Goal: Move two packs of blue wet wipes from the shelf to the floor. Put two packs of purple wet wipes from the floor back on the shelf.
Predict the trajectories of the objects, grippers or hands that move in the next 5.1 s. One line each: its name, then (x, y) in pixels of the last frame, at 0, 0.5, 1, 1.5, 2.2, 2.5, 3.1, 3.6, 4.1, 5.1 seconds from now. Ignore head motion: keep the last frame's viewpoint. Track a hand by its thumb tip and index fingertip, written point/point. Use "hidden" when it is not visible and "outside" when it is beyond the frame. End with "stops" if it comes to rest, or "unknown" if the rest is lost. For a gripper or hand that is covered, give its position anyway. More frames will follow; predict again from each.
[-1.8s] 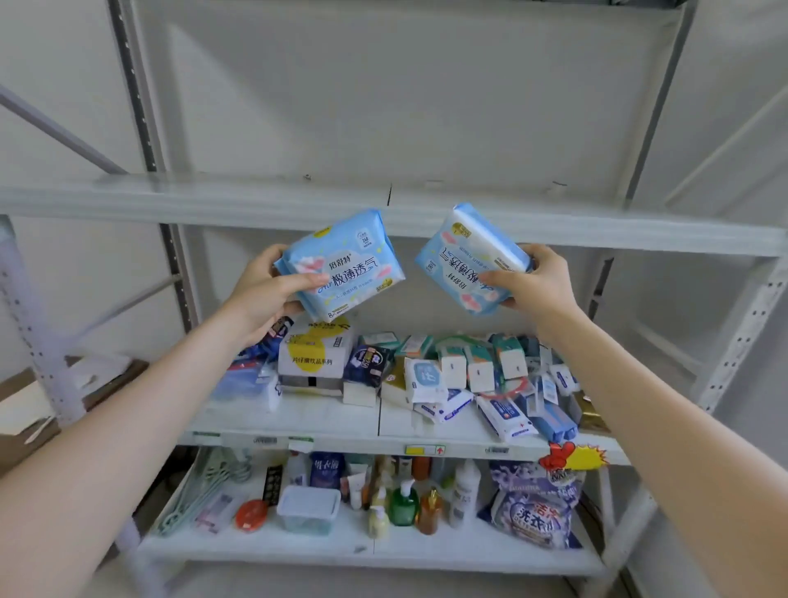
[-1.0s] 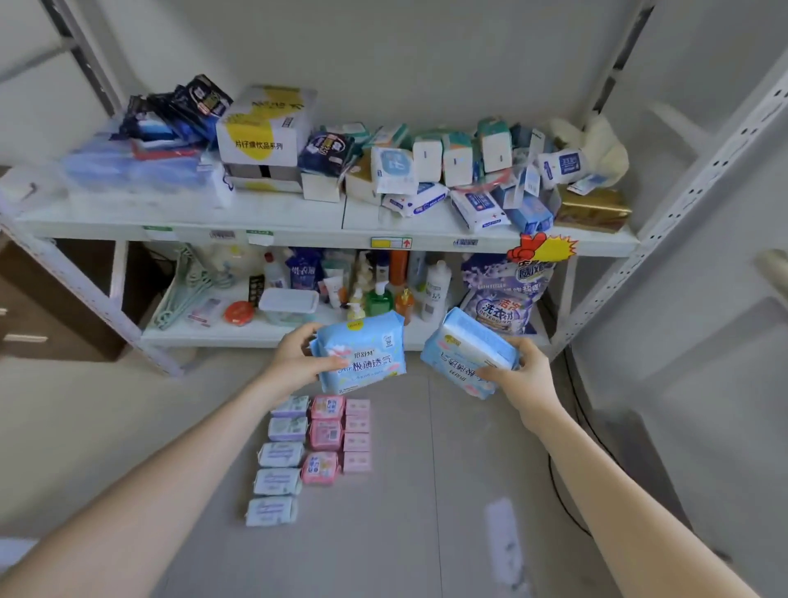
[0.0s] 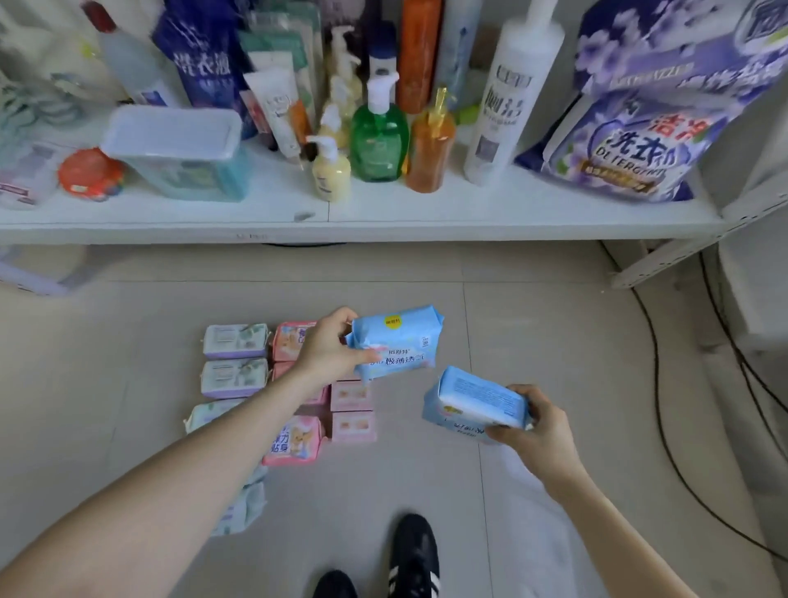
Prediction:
blue wet wipes pack: (475, 403) (438, 375) (429, 384) (412, 371) (401, 365) stops
left hand: (380, 359)/(361, 336) (395, 344)/(381, 326) (391, 354)/(390, 326) (390, 341)/(394, 331) (386, 339)/(389, 329) (378, 328)/(377, 315) (325, 416)/(320, 395) (184, 463)/(187, 424) (44, 424)/(59, 379) (207, 358)/(213, 323)
right hand: (492, 433)/(500, 398) (450, 393)/(454, 374) (443, 397)/(442, 377) (419, 383)/(436, 343) (406, 373)/(426, 334) (421, 389)/(436, 340) (415, 424)/(426, 378) (279, 463)/(305, 397) (135, 454)/(188, 391) (235, 392)/(251, 360)

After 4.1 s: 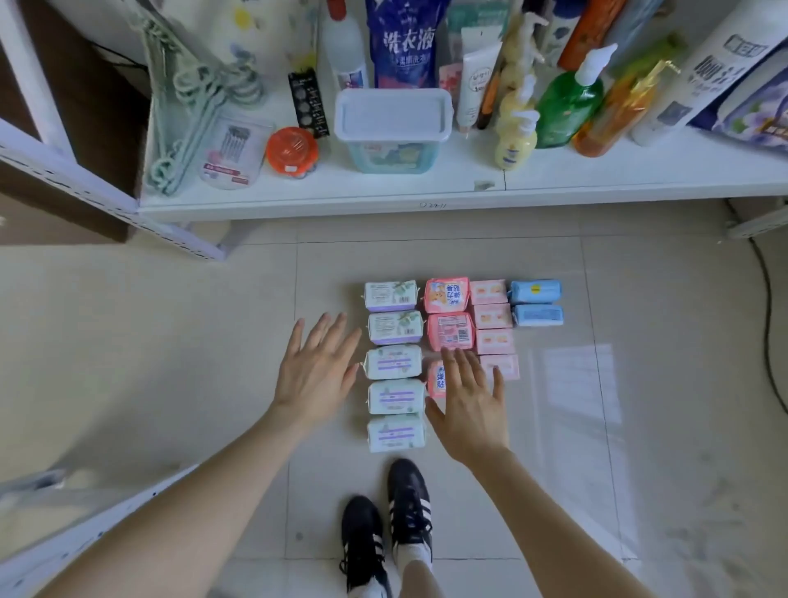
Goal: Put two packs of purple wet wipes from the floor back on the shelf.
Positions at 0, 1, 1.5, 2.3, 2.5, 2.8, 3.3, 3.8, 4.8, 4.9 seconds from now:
purple-banded wet wipes pack: (390, 295) (390, 295) (394, 290) (361, 274) (352, 273) (334, 262) hidden hidden hidden hidden
purple-banded wet wipes pack: (395, 327) (395, 327) (389, 326) (374, 319) (371, 321) (361, 323) (26, 67) hidden hidden hidden
left hand: (348, 367)/(347, 334) (367, 312)/(368, 281) (378, 300)/(383, 268) (347, 291)/(343, 261) (337, 294)/(330, 261) (319, 292)/(307, 248) outside unknown
right hand: (426, 389)/(450, 343) (396, 340)/(404, 312) (402, 334)/(399, 311) (388, 330)/(391, 305) (382, 338)/(391, 309) (371, 345)/(390, 305) (150, 224)/(222, 10) unknown

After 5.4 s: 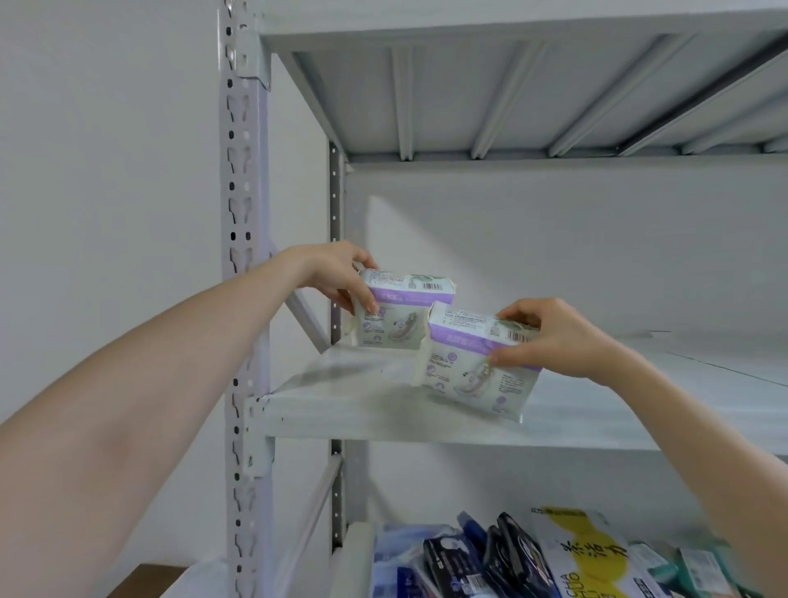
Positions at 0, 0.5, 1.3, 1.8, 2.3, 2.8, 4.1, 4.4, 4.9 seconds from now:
purple-banded wet wipes pack: (403, 308) (390, 320) (378, 329) (385, 326) (386, 323) (386, 304) (386, 304) hidden hidden
purple-banded wet wipes pack: (480, 361) (458, 325) (435, 337) (437, 334) (436, 333) (394, 334) (385, 329) stops
left hand: (373, 314)/(379, 282) (374, 322)/(373, 304) (362, 325)/(357, 309) (373, 322)/(364, 306) (371, 339)/(358, 328) (374, 349)/(368, 331) (365, 337)/(343, 324) (361, 335)/(347, 323) (343, 419)/(334, 375)
right hand: (487, 360)/(492, 326) (464, 321)/(466, 302) (437, 327)/(442, 313) (440, 323)/(446, 310) (446, 329)/(452, 327) (409, 330)/(412, 324) (404, 322)/(422, 305) (409, 328)/(423, 306) (405, 412)/(422, 376)

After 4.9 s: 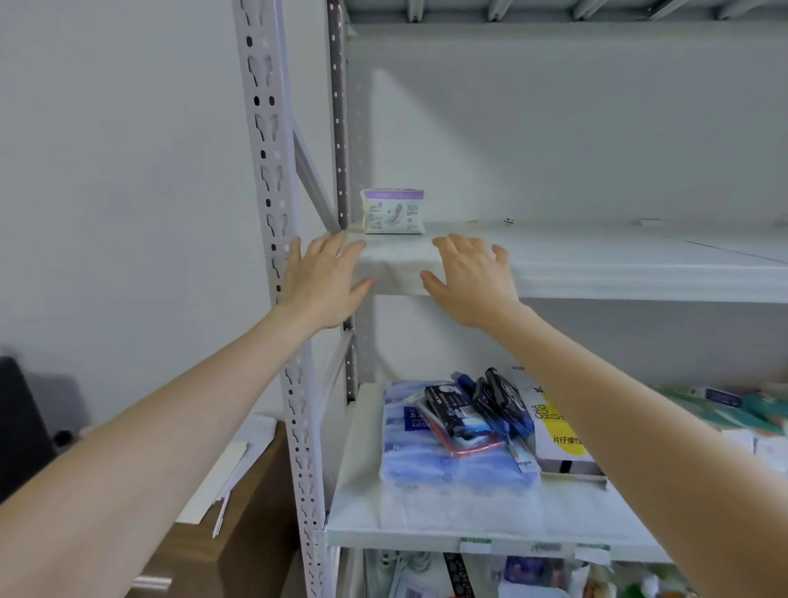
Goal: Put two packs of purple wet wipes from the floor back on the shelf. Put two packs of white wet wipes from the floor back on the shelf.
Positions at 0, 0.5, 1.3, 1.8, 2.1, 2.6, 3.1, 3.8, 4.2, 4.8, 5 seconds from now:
left hand: (372, 275)/(361, 241) (416, 496)/(398, 431) outside outside outside outside outside outside outside outside outside
right hand: (425, 268)/(439, 241) (506, 478)/(512, 415) outside outside outside outside outside outside outside outside outside

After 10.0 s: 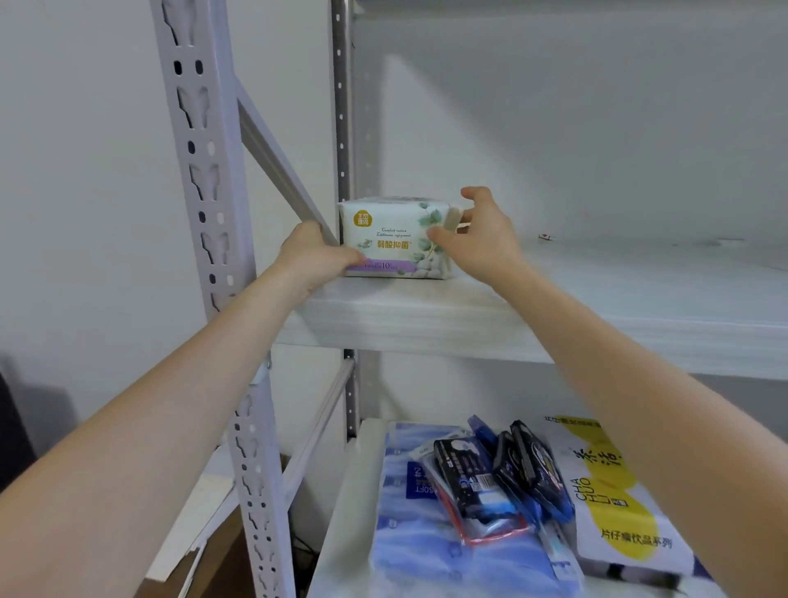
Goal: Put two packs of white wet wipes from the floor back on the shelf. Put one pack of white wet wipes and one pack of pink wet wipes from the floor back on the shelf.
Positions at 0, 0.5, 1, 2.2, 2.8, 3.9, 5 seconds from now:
left hand: (364, 251)/(340, 238) (336, 385)/(319, 324) outside outside outside outside outside
right hand: (429, 226)/(462, 190) (462, 383)/(481, 317) outside outside outside outside outside

